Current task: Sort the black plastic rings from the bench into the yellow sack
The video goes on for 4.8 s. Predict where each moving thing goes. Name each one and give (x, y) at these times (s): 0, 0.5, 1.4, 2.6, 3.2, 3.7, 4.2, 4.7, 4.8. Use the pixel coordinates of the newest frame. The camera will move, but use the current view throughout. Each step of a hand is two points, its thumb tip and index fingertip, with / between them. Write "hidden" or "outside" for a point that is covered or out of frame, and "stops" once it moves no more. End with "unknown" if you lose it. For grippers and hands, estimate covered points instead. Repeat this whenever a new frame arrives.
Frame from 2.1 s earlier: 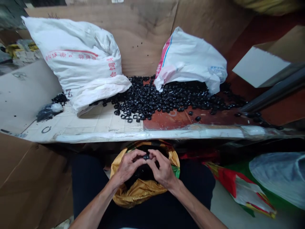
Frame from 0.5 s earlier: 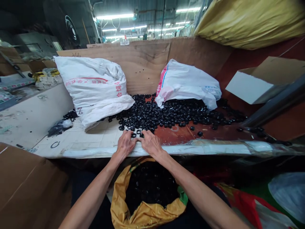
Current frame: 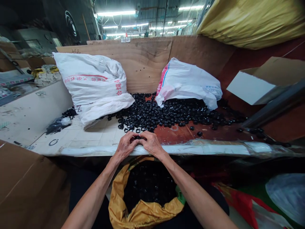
black plastic rings: (138, 137) (136, 137) (137, 138) (137, 138) (137, 138) (138, 142) (141, 151) (146, 160) hidden
left hand: (138, 140)/(139, 136) (139, 140)/(138, 136) (138, 141)/(137, 136) (138, 141)/(138, 138) (138, 142)/(138, 138) (138, 145)/(138, 142) (144, 155)/(144, 151) (143, 167)/(148, 162) (143, 171)/(147, 166)
right hand: (141, 139)/(138, 138) (139, 138)/(136, 135) (140, 138)/(138, 135) (139, 139)/(141, 144) (139, 140)/(140, 142) (141, 143)/(140, 144) (147, 152)/(146, 156) (148, 161)/(148, 165) (148, 162)/(149, 168)

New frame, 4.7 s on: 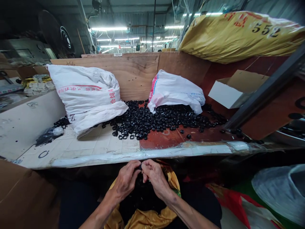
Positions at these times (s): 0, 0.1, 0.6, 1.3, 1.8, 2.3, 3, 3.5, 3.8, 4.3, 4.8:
black plastic rings: hidden hidden (132, 137) (138, 143) (137, 145) (138, 145) (138, 145) (139, 145) (139, 146) (139, 161) (140, 164)
left hand: (138, 172)/(142, 167) (138, 177)/(142, 171) (133, 140)/(133, 138) (138, 147)/(137, 143) (139, 147)/(139, 143) (138, 148)/(139, 144) (139, 148)/(140, 144) (139, 148)/(139, 145) (139, 149)/(139, 145) (139, 163)/(140, 159) (139, 168)/(139, 164)
right hand: (142, 166)/(142, 170) (142, 168)/(143, 174) (144, 141)/(143, 140) (141, 144)/(140, 141) (141, 144)/(139, 143) (141, 145)/(140, 145) (141, 146)/(139, 146) (140, 146)/(142, 150) (141, 148)/(141, 148) (143, 158)/(142, 161) (142, 165)/(141, 167)

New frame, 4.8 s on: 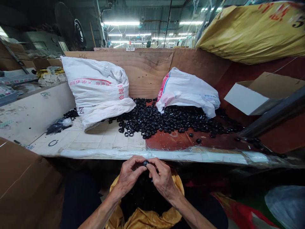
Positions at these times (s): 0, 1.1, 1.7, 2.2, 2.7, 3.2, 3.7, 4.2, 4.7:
black plastic rings: hidden (126, 134) (132, 138) (140, 141) stops
left hand: (144, 167)/(145, 163) (125, 137)/(125, 133) (133, 141)/(135, 136) (139, 145)/(140, 140) stops
right hand: (148, 165)/(146, 166) (146, 139)/(143, 135) (143, 143)/(141, 141) (145, 140)/(142, 138) (144, 141)/(141, 139) (143, 142)/(141, 139) (143, 143)/(141, 143) (143, 142)/(143, 148) (143, 142)/(143, 142)

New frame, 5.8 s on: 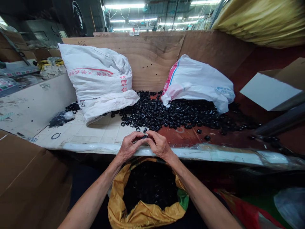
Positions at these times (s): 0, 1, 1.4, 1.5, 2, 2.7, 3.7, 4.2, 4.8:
black plastic rings: (145, 137) (145, 141) (147, 157) (145, 158) (150, 159) (154, 170) hidden hidden hidden
left hand: (144, 140)/(145, 137) (145, 144)/(146, 141) (145, 161)/(146, 157) (145, 162)/(147, 158) (148, 163)/(147, 158) (148, 172)/(154, 169) (148, 136)/(144, 129) (147, 138)/(148, 133) (143, 139)/(146, 134)
right hand: (147, 138)/(145, 137) (148, 143)/(146, 142) (150, 159)/(146, 160) (150, 159)/(147, 160) (154, 163)/(150, 160) (156, 165)/(156, 172) (167, 130)/(173, 123) (161, 132)/(160, 128) (155, 140)/(152, 136)

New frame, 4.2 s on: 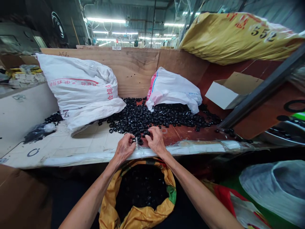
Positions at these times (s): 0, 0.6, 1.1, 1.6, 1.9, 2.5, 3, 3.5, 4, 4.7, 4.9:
black plastic rings: (134, 140) (134, 141) (132, 142) (134, 142) (134, 141) (135, 142) (135, 143) (136, 143) (135, 143) (137, 153) (137, 156)
left hand: (135, 142)/(135, 138) (131, 144)/(133, 139) (131, 146)/(132, 140) (132, 145)/(134, 139) (133, 145)/(133, 141) (135, 145)/(134, 140) (135, 146)/(135, 142) (135, 146)/(135, 142) (135, 146)/(135, 143) (137, 156)/(138, 152) (137, 160)/(137, 156)
right hand: (147, 135)/(146, 131) (143, 143)/(139, 139) (138, 144)/(136, 142) (137, 144)/(135, 139) (137, 143)/(136, 140) (137, 144)/(136, 139) (138, 143)/(135, 142) (138, 143)/(137, 138) (136, 145)/(138, 146) (140, 153)/(138, 154) (140, 157)/(137, 157)

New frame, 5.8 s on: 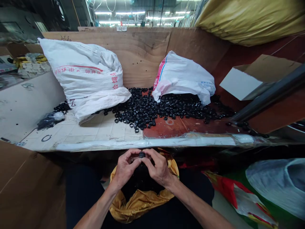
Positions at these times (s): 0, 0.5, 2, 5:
left hand: (141, 159)/(140, 153) (138, 169)/(147, 162) (137, 133)/(137, 127) unknown
right hand: (145, 157)/(142, 156) (144, 161)/(147, 166) (142, 131)/(140, 129) unknown

